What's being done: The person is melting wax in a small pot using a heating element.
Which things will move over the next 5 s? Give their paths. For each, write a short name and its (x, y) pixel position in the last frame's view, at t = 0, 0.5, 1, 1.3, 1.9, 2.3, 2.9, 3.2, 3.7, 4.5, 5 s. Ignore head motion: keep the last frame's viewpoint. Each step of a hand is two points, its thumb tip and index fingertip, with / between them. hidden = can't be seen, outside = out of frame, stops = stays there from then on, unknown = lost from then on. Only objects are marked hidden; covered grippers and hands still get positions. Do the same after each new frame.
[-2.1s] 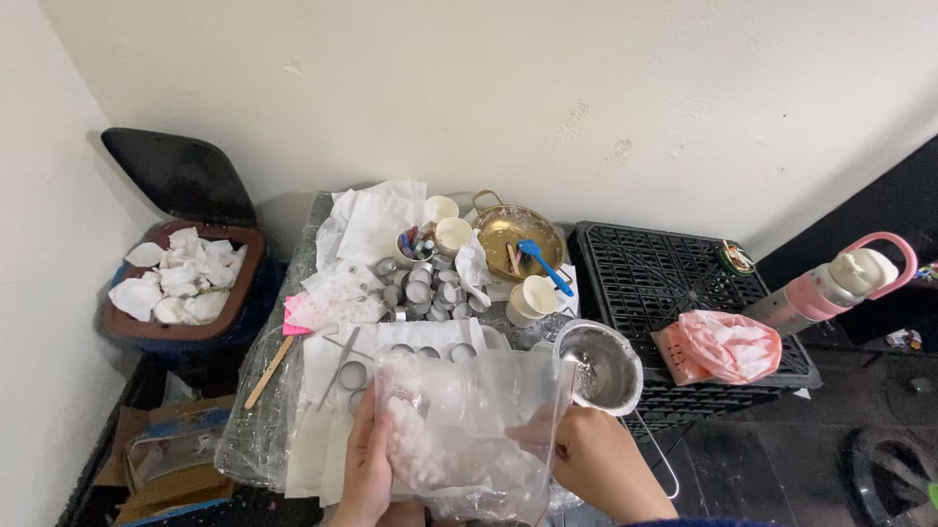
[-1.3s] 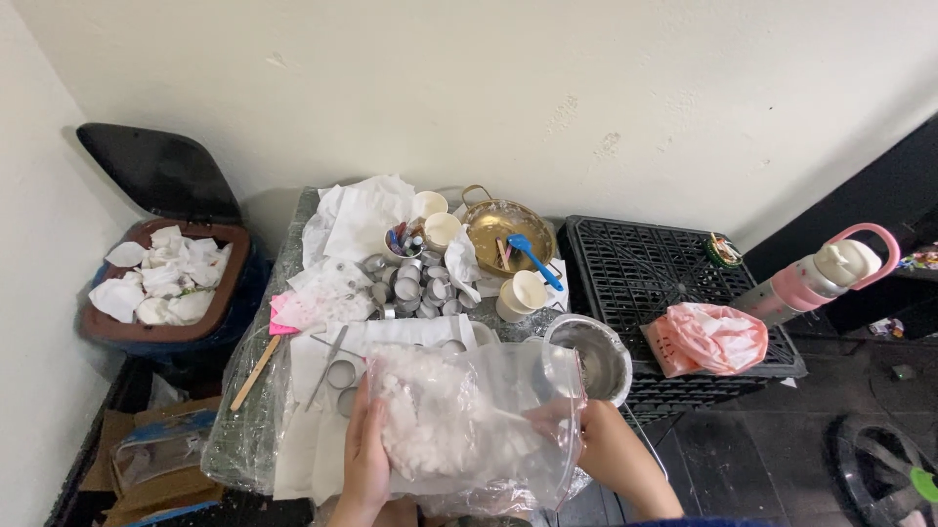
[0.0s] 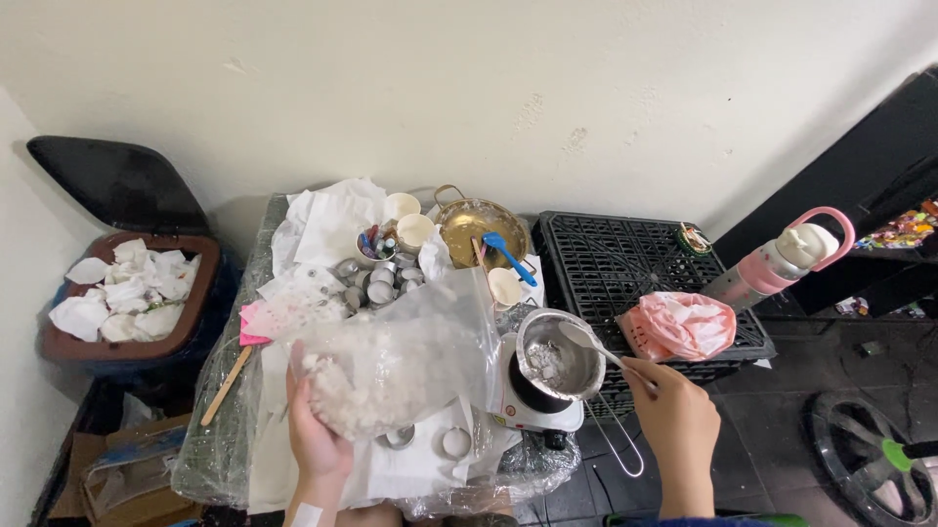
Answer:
clear zip bag of wax flakes: (396, 363) (404, 388) (428, 406) (424, 406) (430, 405) (429, 389) (437, 356) (415, 351) (382, 362) (319, 375) (403, 399)
white plastic spoon: (604, 353) (529, 373) (476, 401) (445, 417) (440, 413) (475, 382) (564, 351) (595, 350) (597, 348) (588, 339) (460, 396)
left hand: (304, 380)/(301, 341) (303, 392)/(305, 349) (345, 397)/(342, 360) (351, 394)/(341, 355) (346, 390)/(343, 354) (333, 377)/(336, 339) (352, 347)/(356, 310) (327, 350)/(328, 314) (277, 364)/(285, 325) (220, 396)/(240, 354) (299, 394)/(305, 350)
right hand: (626, 370)/(631, 359) (568, 391)/(565, 372) (504, 416)/(480, 407) (479, 421)/(464, 405) (456, 420)/(455, 411) (513, 397)/(509, 390) (599, 375)/(592, 359) (620, 372)/(618, 358) (622, 374)/(623, 359) (613, 370)/(615, 351) (496, 410)/(489, 400)

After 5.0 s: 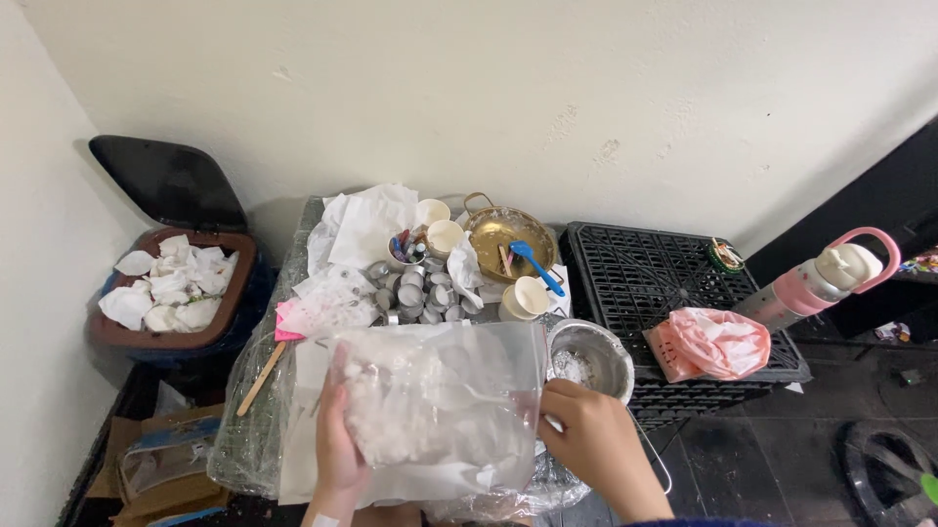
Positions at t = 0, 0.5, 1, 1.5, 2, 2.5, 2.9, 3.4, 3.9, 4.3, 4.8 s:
clear zip bag of wax flakes: (437, 398) (447, 409) (451, 417) (453, 417) (450, 407) (453, 358) (458, 350) (436, 356) (341, 354) (427, 405) (468, 423)
white plastic spoon: (495, 398) (487, 416) (480, 432) (463, 431) (488, 403) (549, 371) (606, 368) (639, 370) (587, 362) (485, 414) (480, 411)
left hand: (340, 385)/(346, 343) (367, 387)/(371, 350) (371, 389)/(370, 352) (385, 399)/(379, 364) (351, 383)/(362, 344) (362, 345)/(368, 308) (366, 340)/(371, 304) (343, 353)/(346, 314) (246, 366)/(266, 331) (337, 384)/(344, 348) (404, 398)/(407, 364)
right hand: (531, 415)/(524, 404) (522, 432)/(527, 434) (513, 443)/(497, 435) (476, 438)/(476, 423) (523, 425)/(518, 410) (582, 393)/(578, 375) (642, 396)/(637, 381) (664, 394)/(667, 382) (617, 389)/(617, 370) (510, 433)/(518, 430) (493, 430)/(484, 420)

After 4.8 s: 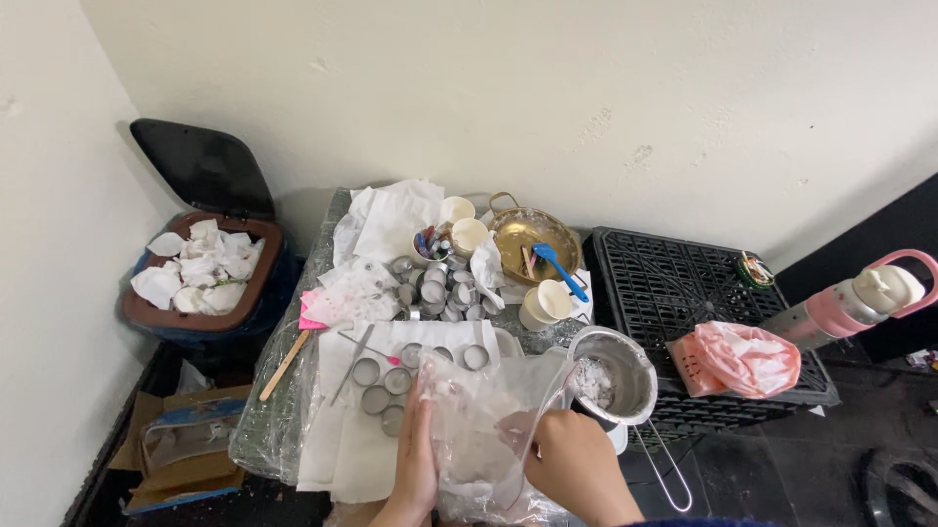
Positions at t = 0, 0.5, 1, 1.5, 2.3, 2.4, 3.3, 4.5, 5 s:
clear zip bag of wax flakes: (487, 432) (484, 420) (478, 395) (462, 382) (459, 401) (457, 400) (304, 382) (599, 176) (715, 256)
white plastic spoon: (498, 419) (494, 416) (558, 406) (652, 389) (581, 402) (574, 403) (515, 250) hidden (516, 255)
left hand: (423, 403)/(427, 368) (397, 393)/(406, 357) (379, 372)/(392, 340) (359, 367)/(367, 333) (354, 374)/(365, 339) (355, 376)/(364, 340) (204, 403)/(220, 360) (493, 267)/(486, 242) (508, 355)/(511, 327)
right hand: (513, 441)/(504, 430) (528, 433)/(524, 419) (597, 428)/(594, 413) (688, 419)/(692, 406) (621, 425)/(622, 410) (618, 430)/(616, 410) (507, 250)/(523, 241) (703, 129)/(720, 123) (766, 242)/(771, 244)

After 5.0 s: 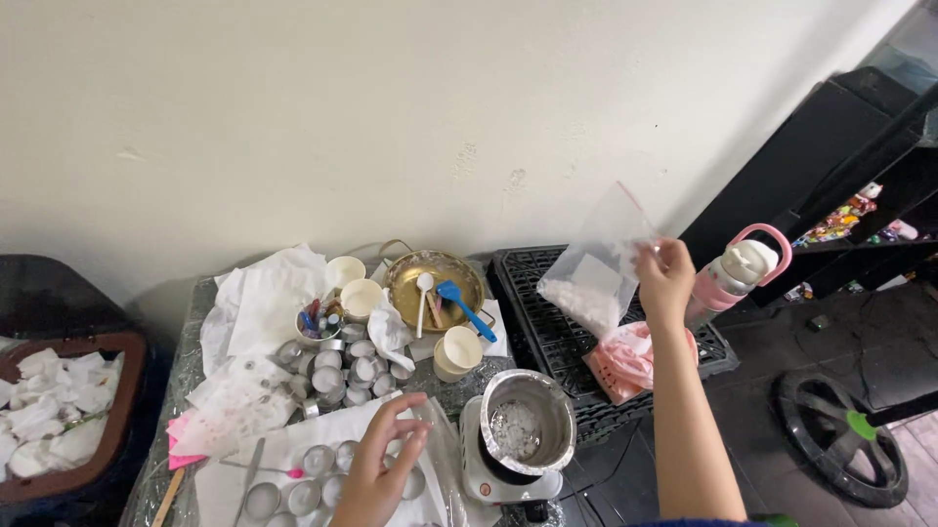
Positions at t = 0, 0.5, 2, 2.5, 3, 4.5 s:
blue silicone spatula: (466, 309) (466, 309) (466, 309) (440, 295) (473, 281) (556, 424)
left hand: (421, 434)/(419, 399) (420, 466)/(421, 438) outside unknown
right hand: (641, 245)/(646, 245) (633, 279)/(660, 267) (474, 331)/(486, 313) (465, 314)/(464, 294) (509, 287)/(515, 274) (601, 440)/(591, 442)

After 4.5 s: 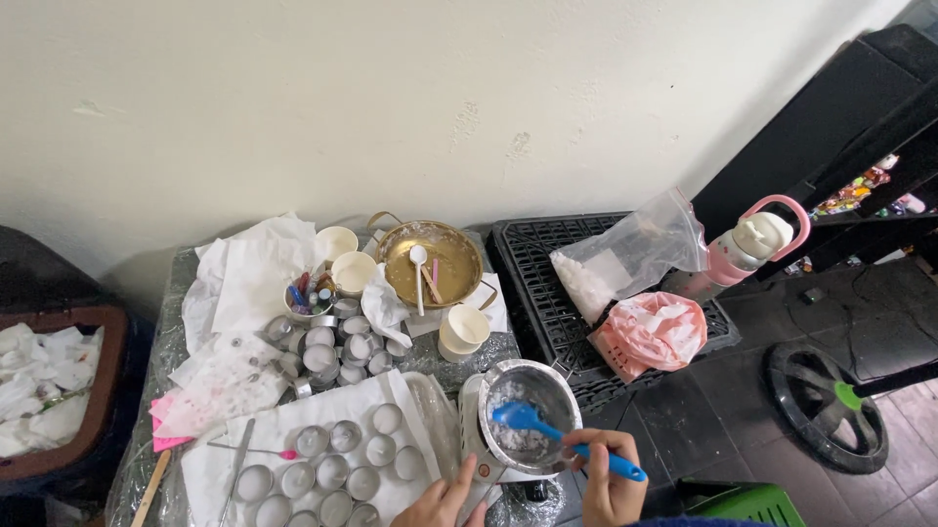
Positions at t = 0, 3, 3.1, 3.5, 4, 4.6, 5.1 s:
blue silicone spatula: (564, 438) (560, 448) (576, 463) (561, 469) (569, 445) (550, 430) (550, 429)
right hand: (608, 443)/(596, 443) (579, 456)/(577, 459) (595, 459)/(589, 463) (590, 452)/(579, 460) (589, 449)/(601, 450) (578, 432)/(586, 425) (579, 426)/(586, 418)

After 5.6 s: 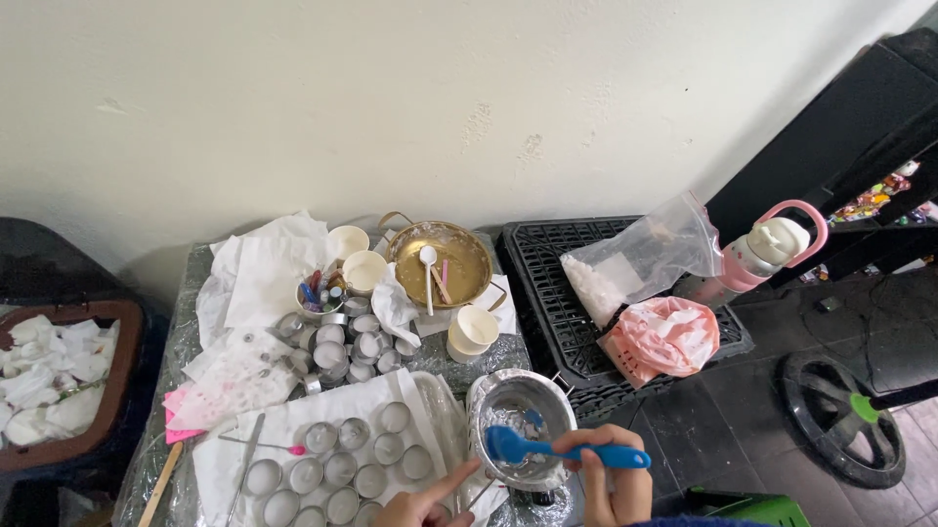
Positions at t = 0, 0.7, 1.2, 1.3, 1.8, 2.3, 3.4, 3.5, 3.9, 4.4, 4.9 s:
blue silicone spatula: (563, 451) (590, 456) (559, 459) (563, 465) (558, 496) (582, 491) (576, 492) (559, 486) (555, 496) (569, 490) (570, 499)
small steel pot with wire handle: (523, 429) (520, 433) (513, 429) (512, 429) (514, 456) (518, 453) stops
left hand: (466, 522)/(472, 462) outside/(469, 473) outside/(472, 466) outside/(471, 463) outside/(466, 491) outside/(468, 489) stops
right hand: (586, 445)/(590, 435) (606, 441)/(601, 445) (569, 457)/(570, 453) (569, 469)/(575, 462) (585, 503)/(588, 485) (606, 484)/(600, 477) (604, 487)/(600, 479) (590, 494)/(585, 480) (590, 499)/(584, 485) (597, 491)/(598, 475) (597, 496)/(597, 492)

